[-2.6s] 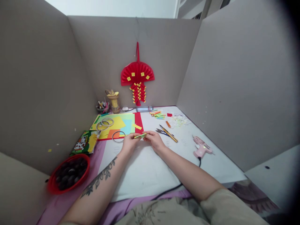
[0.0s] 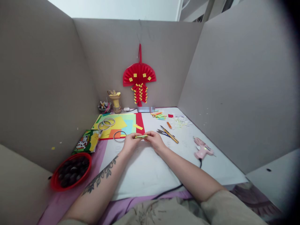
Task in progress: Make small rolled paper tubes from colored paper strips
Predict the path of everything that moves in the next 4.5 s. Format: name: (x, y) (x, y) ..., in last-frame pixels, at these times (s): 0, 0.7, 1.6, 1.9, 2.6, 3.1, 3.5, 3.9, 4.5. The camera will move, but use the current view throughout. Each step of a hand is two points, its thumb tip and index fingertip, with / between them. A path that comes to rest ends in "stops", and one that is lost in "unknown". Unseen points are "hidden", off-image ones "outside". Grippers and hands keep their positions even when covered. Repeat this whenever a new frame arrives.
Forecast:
right hand: (144, 137)/(145, 135) (146, 137)/(145, 135) (145, 136)/(145, 135) (145, 136)/(145, 135) (145, 135)/(145, 135) (145, 137)/(144, 133) (145, 135)/(145, 135) (143, 138)/(144, 138) (143, 148)/(139, 130)

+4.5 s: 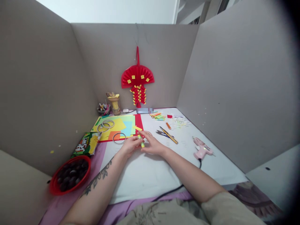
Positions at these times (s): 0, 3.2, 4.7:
right hand: (142, 149)/(138, 131) (73, 178)/(67, 182) (140, 129)/(141, 127)

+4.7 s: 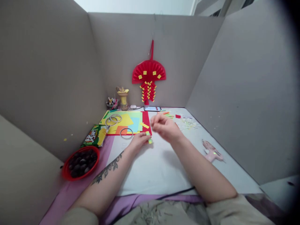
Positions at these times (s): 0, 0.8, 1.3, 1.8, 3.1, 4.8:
light green rolled paper strip: (150, 138) (150, 138) (150, 139) (150, 139) (151, 133) (150, 132)
pink hot glue gun: (212, 152) (212, 152) (212, 152) hidden (171, 131) hidden
left hand: (152, 136)/(151, 139) (153, 137)/(151, 138) (152, 137)/(150, 138) (152, 138)/(150, 139) (153, 131)/(152, 131) (152, 132)/(150, 130)
right hand: (153, 126)/(152, 124) (175, 122)/(173, 122) (194, 128)/(199, 132) unknown

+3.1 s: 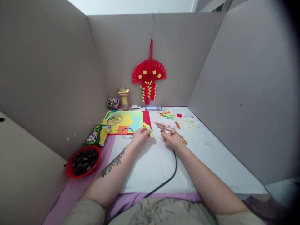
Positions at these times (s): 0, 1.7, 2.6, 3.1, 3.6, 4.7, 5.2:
light green rolled paper strip: (150, 133) (149, 131) (149, 131) (149, 130) (148, 130) (146, 128) (145, 127)
pink hot glue gun: (167, 130) hidden (162, 134) stops
left hand: (153, 131)/(151, 130) (151, 132)/(149, 130) (151, 131)/(148, 129) (150, 130)/(148, 128) (150, 129)/(146, 128) (146, 126)/(143, 125) (144, 125)/(142, 125)

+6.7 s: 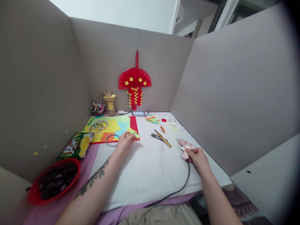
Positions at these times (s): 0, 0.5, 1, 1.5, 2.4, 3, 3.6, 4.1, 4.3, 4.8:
light green rolled paper strip: (134, 134) (137, 135) (140, 137) (141, 137) (141, 137) (141, 138) (140, 136) stops
left hand: (135, 134)/(132, 133) (137, 135)/(134, 134) (141, 138)/(137, 137) (141, 137)/(137, 137) (140, 138)/(138, 136) (141, 138)/(138, 137) (139, 136)/(136, 134) stops
right hand: (186, 149)/(194, 153) (144, 140)/(146, 132) (141, 141)/(143, 138) (141, 139)/(144, 139) (142, 140)/(144, 139) (142, 141)/(144, 138) (143, 142)/(145, 136) (143, 140)/(143, 137) (144, 139)/(144, 137) (145, 138)/(147, 139)

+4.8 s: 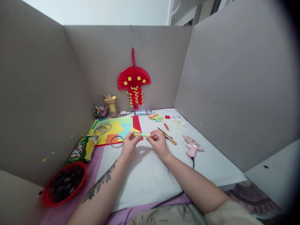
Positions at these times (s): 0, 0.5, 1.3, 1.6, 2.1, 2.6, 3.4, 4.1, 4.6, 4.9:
left hand: (140, 135)/(137, 133) (142, 137)/(139, 135) (142, 137)/(140, 135) (143, 137)/(141, 135) (140, 135)/(139, 135) (140, 135)/(138, 135) (140, 135)/(137, 134) (140, 135)/(138, 135) (141, 136)/(140, 135) (146, 140)/(145, 137)
right hand: (147, 137)/(150, 138) (146, 139)/(147, 136) (148, 138)/(148, 136) (147, 138)/(149, 138) (147, 138)/(148, 138) (147, 138)/(149, 137) (154, 132)/(157, 137) (154, 134)/(155, 133) (150, 136)/(150, 133) (146, 141)/(147, 137)

